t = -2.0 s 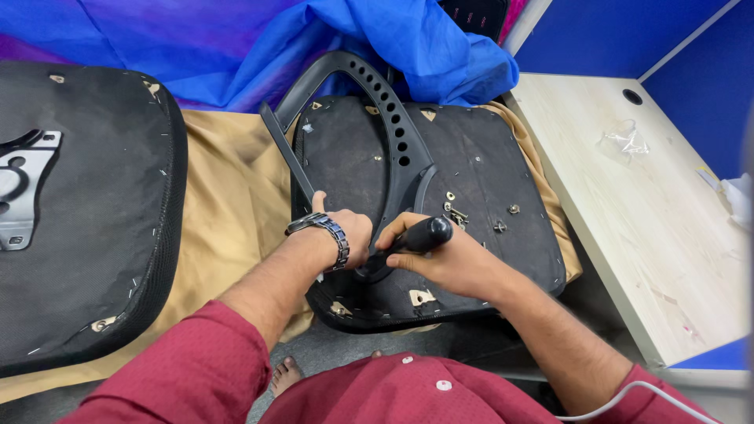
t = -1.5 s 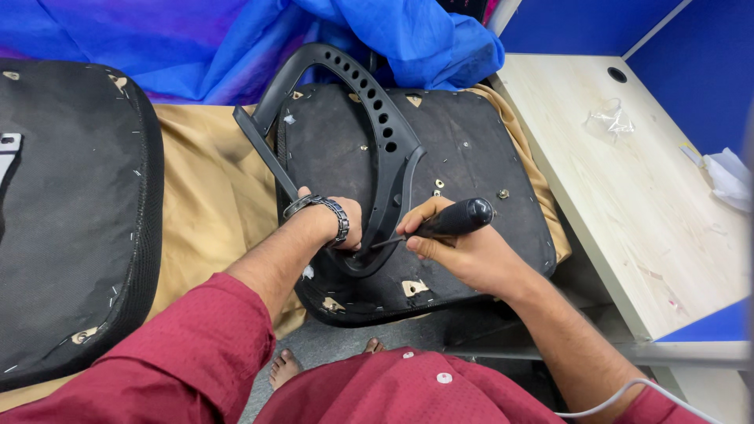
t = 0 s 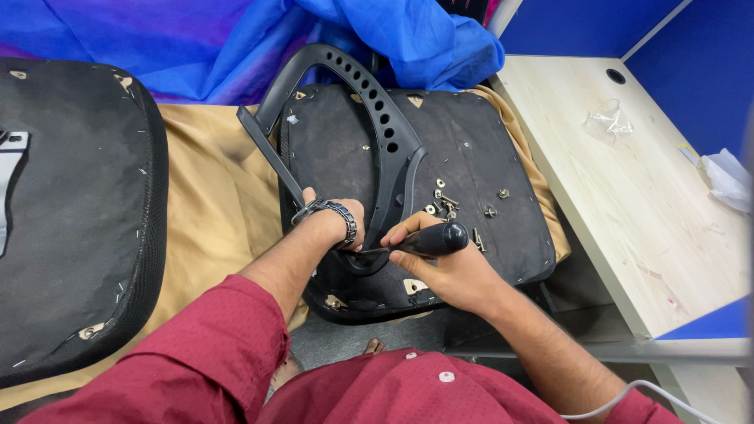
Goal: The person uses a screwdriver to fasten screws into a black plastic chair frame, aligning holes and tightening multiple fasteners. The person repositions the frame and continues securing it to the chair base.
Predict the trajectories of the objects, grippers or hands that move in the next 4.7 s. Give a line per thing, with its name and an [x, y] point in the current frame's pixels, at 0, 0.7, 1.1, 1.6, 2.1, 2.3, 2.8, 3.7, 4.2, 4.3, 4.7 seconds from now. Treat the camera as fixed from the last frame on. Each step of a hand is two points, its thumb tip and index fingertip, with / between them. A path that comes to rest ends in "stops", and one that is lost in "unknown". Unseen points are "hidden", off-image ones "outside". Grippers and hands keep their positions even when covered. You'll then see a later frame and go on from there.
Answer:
black-handled screwdriver: [424, 241] [405, 251] [384, 262] [386, 238] [387, 237] [382, 232] [385, 237] [383, 240] [379, 237] stops
left hand: [352, 248]/[351, 247] [369, 250]/[378, 244] [358, 262]/[364, 263] [361, 258]/[363, 253] [366, 258]/[370, 254] [367, 260]/[364, 254] [361, 259]/[359, 258] [362, 259]/[369, 247] [363, 258]/[368, 251] stops
right hand: [392, 256]/[394, 244] [366, 273]/[382, 246] [368, 283]/[359, 259] [365, 265]/[365, 241] [362, 266]/[374, 240] [361, 264]/[365, 238] [364, 270]/[374, 240] [364, 269]/[372, 242] [356, 264]/[375, 236] [367, 263]/[361, 234] [357, 267]/[353, 240]

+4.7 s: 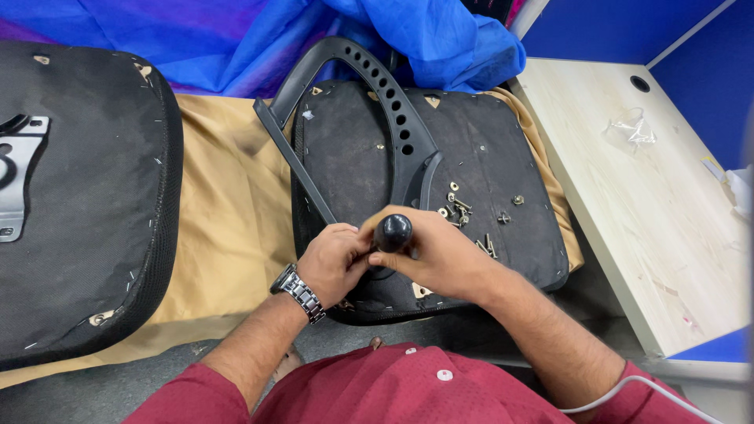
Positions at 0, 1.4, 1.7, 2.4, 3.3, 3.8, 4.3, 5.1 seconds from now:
black-handled screwdriver: [391, 234] [397, 229] [396, 231] [395, 232] [392, 240] [405, 227] [493, 186] [469, 164]
left hand: [374, 260]/[375, 253] [375, 257]/[376, 249] [376, 260]/[373, 250] [376, 261]/[375, 255] [374, 262]/[372, 258] [378, 256]/[378, 256] [421, 226]/[412, 208] [447, 193]/[452, 184]
right hand: [370, 268]/[367, 241] [370, 263]/[384, 233] [376, 260]/[397, 236] [373, 262]/[386, 236] [366, 263]/[390, 234] [370, 252]/[391, 234] [470, 194]/[472, 189] [460, 176]/[466, 170]

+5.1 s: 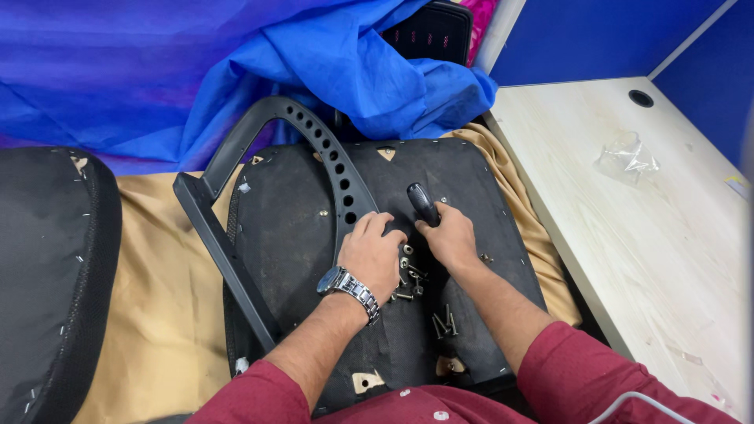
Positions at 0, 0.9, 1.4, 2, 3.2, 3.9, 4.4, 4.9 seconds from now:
black-handled screwdriver: [426, 210] [411, 194] [355, 236] [354, 243] [353, 248] [353, 242] [355, 248] [352, 253]
black plastic armrest frame with holes: [351, 224] [355, 219] [361, 213] [364, 216] stops
left hand: [398, 251]/[403, 239] [384, 268]/[362, 221] [324, 290]/[334, 291] [350, 273]/[357, 260] [351, 281]/[347, 270] [335, 267]/[342, 263] [345, 290]/[344, 273] [357, 275]/[351, 267]
right hand: [419, 224]/[426, 215] [385, 201]/[389, 202] [346, 262]/[350, 249] [352, 268]/[355, 254] [355, 279]/[358, 242] [354, 272]/[365, 257] [362, 277]/[362, 241] [361, 281]/[359, 228]

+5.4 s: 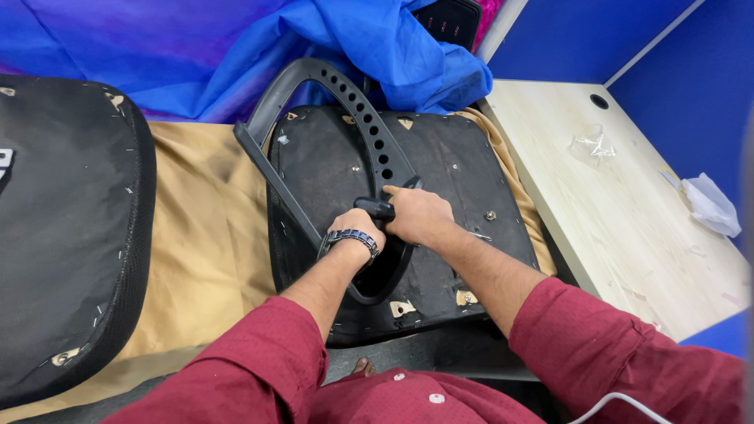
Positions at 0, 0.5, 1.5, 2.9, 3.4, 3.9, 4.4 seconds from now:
left hand: [379, 233]/[367, 227] [377, 227]/[365, 225] [379, 232]/[368, 228] [383, 226]/[381, 221] [381, 228]/[383, 223] [380, 231]/[383, 227] [380, 228]/[378, 222]
right hand: [392, 229]/[384, 190] [389, 229]/[383, 190] [391, 239]/[386, 215] [385, 219]/[381, 188] stops

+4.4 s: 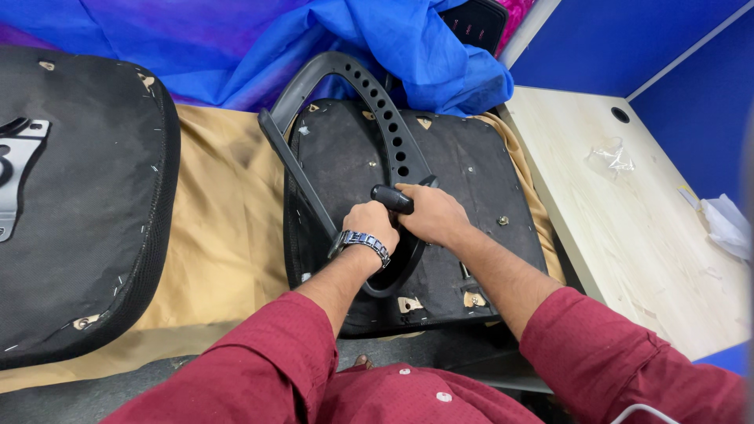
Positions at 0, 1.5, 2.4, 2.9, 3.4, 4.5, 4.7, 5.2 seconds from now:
black-handled screwdriver: [396, 201] [396, 201] [398, 203] [400, 200] [440, 181] [437, 204] stops
left hand: [391, 226]/[389, 220] [387, 228]/[382, 220] [394, 232]/[382, 224] [382, 231]/[375, 235] stops
right hand: [401, 216]/[395, 184] [399, 216]/[389, 199] [395, 214]/[394, 209] [393, 217]/[399, 212] [438, 168]/[429, 167] [416, 198]/[422, 200] [415, 198]/[419, 201] [410, 205]/[417, 206]

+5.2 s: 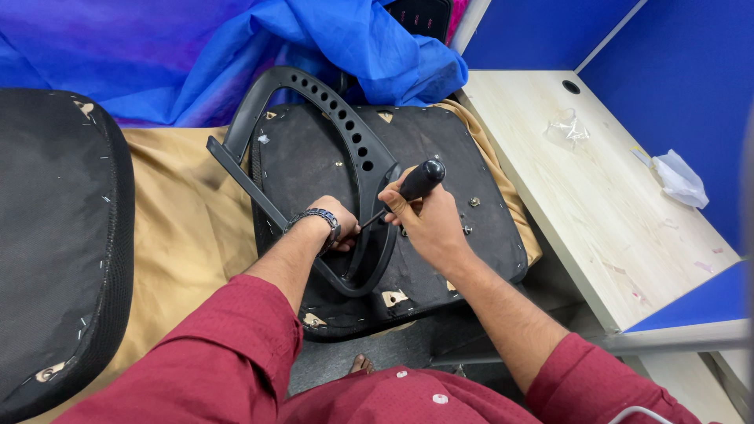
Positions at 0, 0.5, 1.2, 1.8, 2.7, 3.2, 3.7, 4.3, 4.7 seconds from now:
black-handled screwdriver: [408, 192] [405, 191] [378, 192] [378, 192] [389, 187] [385, 184] [387, 184] [390, 185] [381, 184]
right hand: [381, 193]/[389, 193] [379, 197]/[389, 194] [363, 214]/[360, 200] [362, 213]/[368, 195] [367, 205]/[368, 177] [365, 205]/[363, 190] [368, 206]/[378, 189] [372, 212]/[366, 198] [369, 212]/[364, 195]

